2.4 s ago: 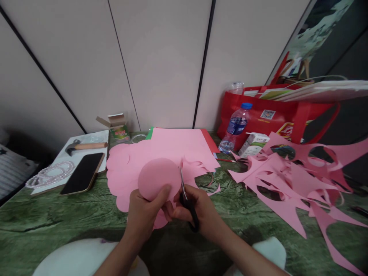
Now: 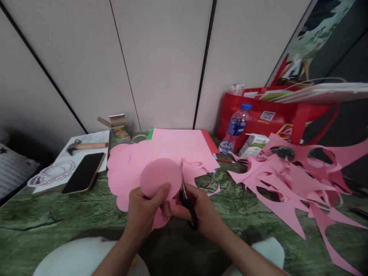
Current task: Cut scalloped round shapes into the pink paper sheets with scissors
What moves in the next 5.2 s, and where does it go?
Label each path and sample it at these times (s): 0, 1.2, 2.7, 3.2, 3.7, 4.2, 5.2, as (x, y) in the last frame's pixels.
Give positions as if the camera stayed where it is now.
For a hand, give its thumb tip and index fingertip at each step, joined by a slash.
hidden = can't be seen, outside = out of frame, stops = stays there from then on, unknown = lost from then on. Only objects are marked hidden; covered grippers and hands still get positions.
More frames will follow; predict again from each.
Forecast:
black-handled scissors: (186, 199) (185, 199) (185, 199) (196, 187) (196, 188) (200, 186) (185, 198)
pink paper circle: (161, 179) (159, 179) (159, 179) (164, 181) (169, 183) (168, 185) (162, 182)
left hand: (170, 186)/(168, 213) (167, 182)/(166, 209) (167, 183)/(165, 212) (171, 186)/(165, 217) (172, 187)/(168, 205) (178, 189)/(178, 209) (172, 187)/(168, 215)
right hand: (171, 211)/(177, 203) (169, 213)/(178, 207) (168, 213)/(177, 205) (180, 187)/(185, 189) (178, 192)/(184, 184) (182, 186)/(189, 181) (172, 208)/(178, 204)

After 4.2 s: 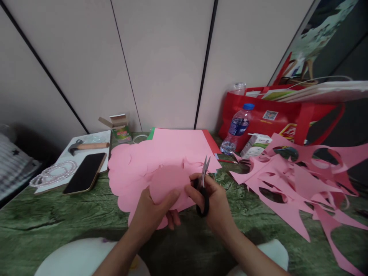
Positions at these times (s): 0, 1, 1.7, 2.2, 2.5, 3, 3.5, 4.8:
black-handled scissors: (202, 187) (187, 199) (187, 199) (187, 199) (187, 198) (188, 199) (201, 187) (186, 199)
pink paper circle: (170, 186) (163, 183) (162, 182) (162, 181) (161, 180) (160, 179) (167, 182) (161, 181)
left hand: (180, 190)/(180, 210) (173, 188)/(170, 216) (173, 188)/(168, 217) (172, 186)/(168, 217) (172, 184)/(167, 219) (169, 184)/(169, 214) (174, 189)/(165, 220) (172, 185)/(167, 216)
right hand: (184, 187)/(191, 181) (174, 210)/(180, 205) (174, 212)/(180, 206) (173, 209)/(181, 208) (173, 209)/(182, 209) (173, 209)/(181, 209) (182, 188)/(189, 184) (172, 217)/(179, 207)

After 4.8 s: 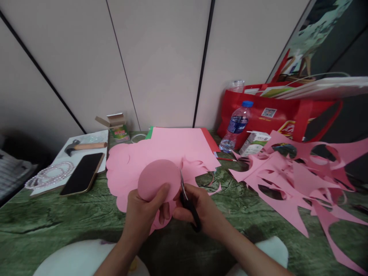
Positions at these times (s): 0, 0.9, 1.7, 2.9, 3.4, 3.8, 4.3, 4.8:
black-handled scissors: (185, 199) (185, 199) (187, 196) (221, 171) (213, 174) (211, 173) (209, 174) (230, 166)
pink paper circle: (159, 181) (159, 180) (157, 178) (145, 171) (143, 167) (145, 166) (145, 166) hidden
pink paper sheet with cut-outs: (189, 173) (189, 173) (189, 173) (189, 173) (189, 173) (189, 173) (186, 192) (174, 160)
left hand: (171, 185)/(166, 216) (170, 185)/(166, 218) (167, 182)/(164, 211) (154, 175)/(155, 183) (144, 166)/(144, 167) (163, 179)/(159, 190) (177, 187)/(166, 194) (160, 169)/(149, 183)
right hand: (171, 218)/(178, 207) (171, 216)/(181, 209) (171, 205)/(181, 206) (210, 162)/(213, 158) (199, 171)/(203, 166) (197, 172)/(202, 167) (195, 174)/(200, 168) (218, 159)/(218, 157)

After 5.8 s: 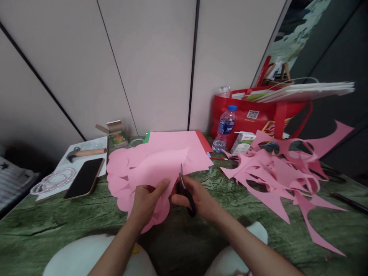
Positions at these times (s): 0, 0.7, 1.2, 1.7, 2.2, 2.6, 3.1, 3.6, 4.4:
left hand: (169, 180)/(157, 199) (170, 187)/(165, 200) (172, 189)/(163, 205) (172, 189)/(168, 198) (172, 187)/(169, 195) (172, 191)/(167, 200) (172, 191)/(168, 201) (172, 190)/(168, 200) (170, 188)/(161, 207)
right hand: (170, 198)/(176, 195) (170, 200)/(170, 190) (171, 201)/(176, 190) (169, 198)/(176, 191) (169, 200)/(178, 193) (169, 203)/(176, 185) (169, 202)/(178, 188) stops

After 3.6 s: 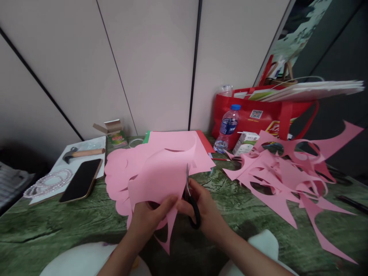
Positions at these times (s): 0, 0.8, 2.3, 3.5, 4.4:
left hand: (174, 194)/(170, 205) (172, 192)/(162, 212) (168, 188)/(157, 217) (163, 188)/(149, 200) (162, 183)/(149, 192)
right hand: (173, 206)/(180, 194) (173, 204)/(180, 195) (173, 203)/(179, 193) (176, 198)/(181, 192) (177, 199)/(182, 193)

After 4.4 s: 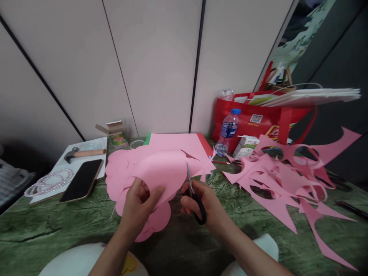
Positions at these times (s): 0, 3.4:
right hand: (178, 200)/(183, 195) (175, 202)/(179, 202)

